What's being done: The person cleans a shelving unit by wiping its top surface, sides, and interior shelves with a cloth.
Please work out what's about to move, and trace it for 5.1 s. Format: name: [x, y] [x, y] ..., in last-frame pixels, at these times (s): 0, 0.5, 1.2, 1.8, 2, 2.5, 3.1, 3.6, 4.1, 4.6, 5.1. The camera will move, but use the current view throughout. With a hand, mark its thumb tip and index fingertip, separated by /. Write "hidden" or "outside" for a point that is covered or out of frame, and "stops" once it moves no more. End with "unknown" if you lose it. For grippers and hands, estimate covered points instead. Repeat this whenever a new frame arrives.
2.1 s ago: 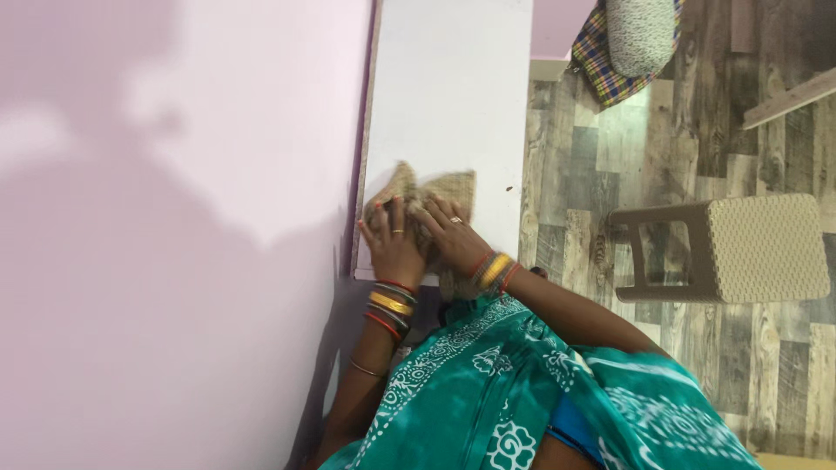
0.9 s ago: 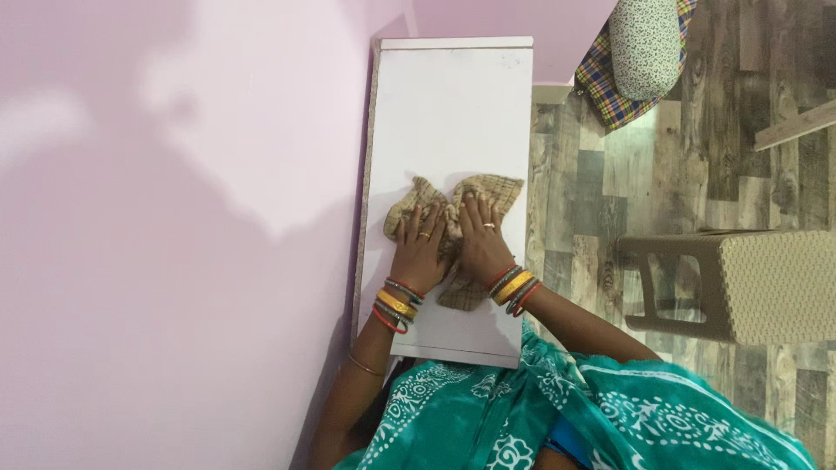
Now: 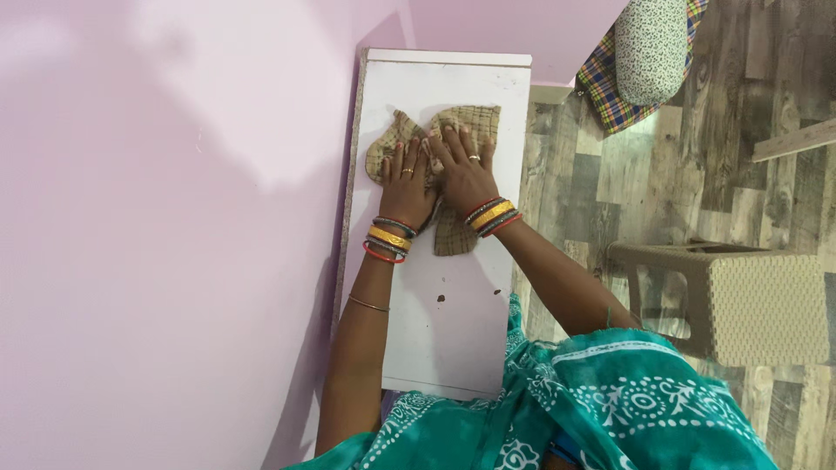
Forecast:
beige checked cloth: [435, 163] [401, 229] [418, 278] [435, 269] [455, 268] [452, 237] [531, 278] [488, 286] [484, 235] [484, 220] [481, 233]
left hand: [436, 189]/[424, 149] [413, 252]/[391, 211] [422, 303]/[405, 265] [442, 289]/[417, 255] [454, 290]/[431, 255] [469, 259]/[437, 242] [525, 303]/[508, 286] [492, 298]/[470, 301] [499, 262]/[475, 253] [499, 240]/[472, 244] [497, 250]/[473, 254]
right hand: [449, 176]/[440, 141] [420, 239]/[408, 205] [427, 304]/[429, 271] [454, 282]/[445, 252] [473, 282]/[467, 253] [475, 247]/[454, 225] [538, 257]/[519, 253] [494, 273]/[476, 271] [501, 236]/[493, 238] [489, 224]/[475, 209] [497, 224]/[480, 225]

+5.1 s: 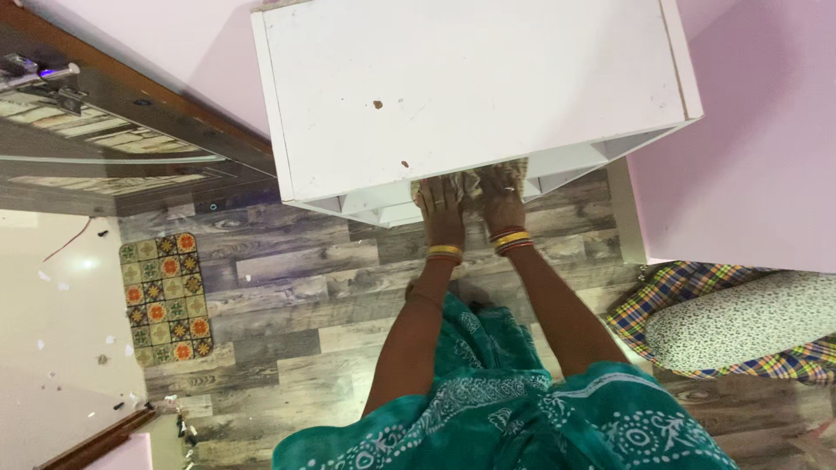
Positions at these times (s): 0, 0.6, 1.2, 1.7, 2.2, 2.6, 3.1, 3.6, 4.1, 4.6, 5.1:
beige checked cloth: [470, 184] [412, 201] [460, 183] [471, 186] [548, 169] [513, 180] [475, 184] [539, 178] [555, 177] [430, 195] [410, 214]
left hand: [457, 206]/[445, 180] [414, 220]/[409, 202] [451, 205]/[440, 184] [470, 208]/[450, 189] [544, 189]/[529, 167] [520, 188]/[494, 171] [477, 192]/[448, 181] [523, 197]/[512, 191] [530, 190]/[531, 168] [402, 217]/[393, 185] [414, 240]/[400, 224]
right hand: [485, 200]/[478, 183] [433, 211]/[417, 191] [462, 208]/[464, 175] [490, 197]/[475, 171] [553, 184]/[555, 152] [542, 185]/[528, 156] [496, 190]/[483, 163] [540, 189]/[543, 160] [565, 177]/[564, 152] [461, 199]/[443, 176] [416, 237]/[408, 224]

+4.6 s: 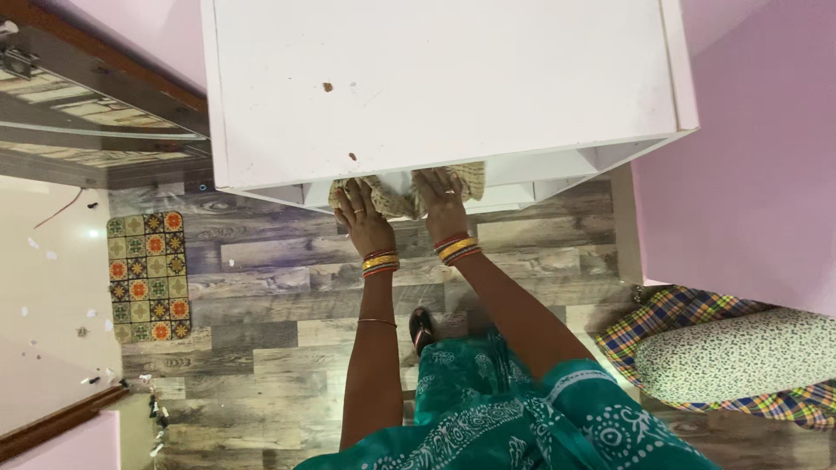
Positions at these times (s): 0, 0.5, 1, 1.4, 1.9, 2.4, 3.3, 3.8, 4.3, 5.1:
beige checked cloth: [405, 193] [384, 211] [434, 196] [400, 194] [401, 200] [447, 195] [447, 196] [440, 195] [437, 201] [462, 192]
left hand: [375, 214]/[365, 179] [388, 239]/[375, 221] [419, 207]/[415, 193] [405, 207]/[393, 194] [398, 208]/[388, 191] [438, 205]/[429, 187] [438, 205]/[430, 184] [435, 199]/[428, 185] [443, 201]/[435, 189] [466, 205]/[456, 183]
right hand: [437, 200]/[419, 174] [387, 237]/[378, 222] [450, 195]/[458, 183] [424, 200]/[416, 181] [419, 201]/[417, 189] [457, 198]/[458, 188] [461, 194]/[465, 188] [447, 191]/[454, 170] [450, 196]/[451, 186] [468, 191]/[475, 177]

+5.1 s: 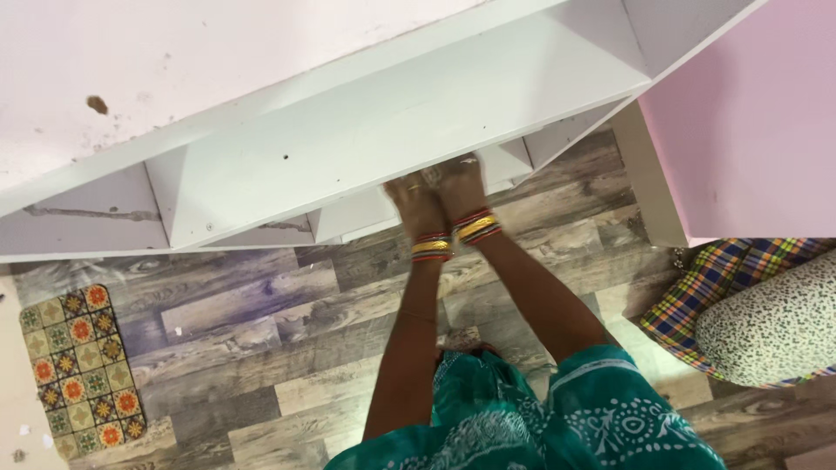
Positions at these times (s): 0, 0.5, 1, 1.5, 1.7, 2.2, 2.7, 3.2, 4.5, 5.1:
beige checked cloth: [432, 175] [485, 161] [374, 193] [351, 207] [343, 220] [358, 206] [465, 172] [447, 171] [377, 200] [482, 173]
left hand: [442, 191]/[421, 164] [477, 172]/[469, 147] [382, 210]/[369, 174] [359, 231]/[350, 205] [338, 244]/[330, 223] [367, 230]/[358, 213] [452, 205]/[455, 178] [453, 190]/[449, 165] [382, 225]/[364, 208] [460, 200]/[470, 170]
right hand: [439, 172]/[444, 151] [496, 150]/[502, 128] [401, 194]/[392, 169] [371, 210]/[346, 196] [353, 236]/[342, 222] [372, 223]/[358, 210] [468, 184]/[471, 168] [458, 182]/[460, 163] [392, 209]/[382, 198] [501, 190]/[499, 171]

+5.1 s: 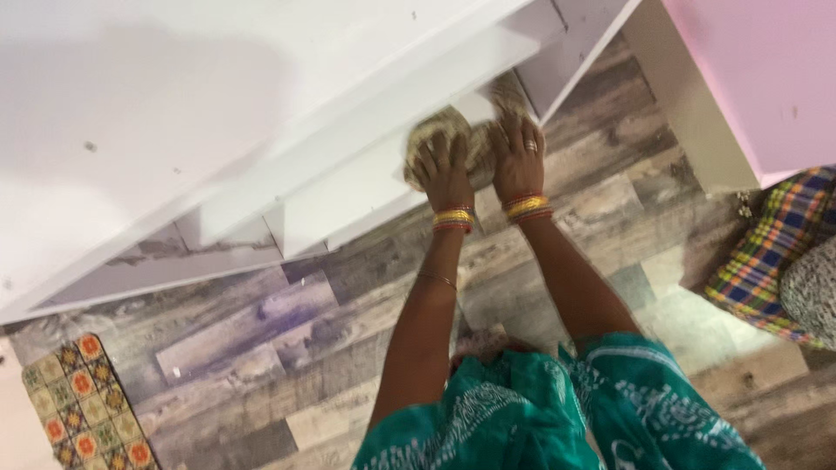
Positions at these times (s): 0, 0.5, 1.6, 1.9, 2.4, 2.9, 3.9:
beige checked cloth: [470, 144] [314, 229] [374, 182] [434, 157] [453, 133] [419, 206] [480, 185]
left hand: [449, 182]/[454, 142] [334, 239]/[307, 224] [396, 201]/[370, 180] [437, 196]/[422, 172] [457, 166]/[448, 140] [404, 227]/[400, 203] [487, 210]/[483, 194]
right hand: [497, 161]/[491, 136] [351, 239]/[336, 231] [396, 196]/[386, 172] [436, 180]/[439, 164] [467, 151]/[467, 128] [441, 207]/[432, 193] [474, 205]/[471, 203]

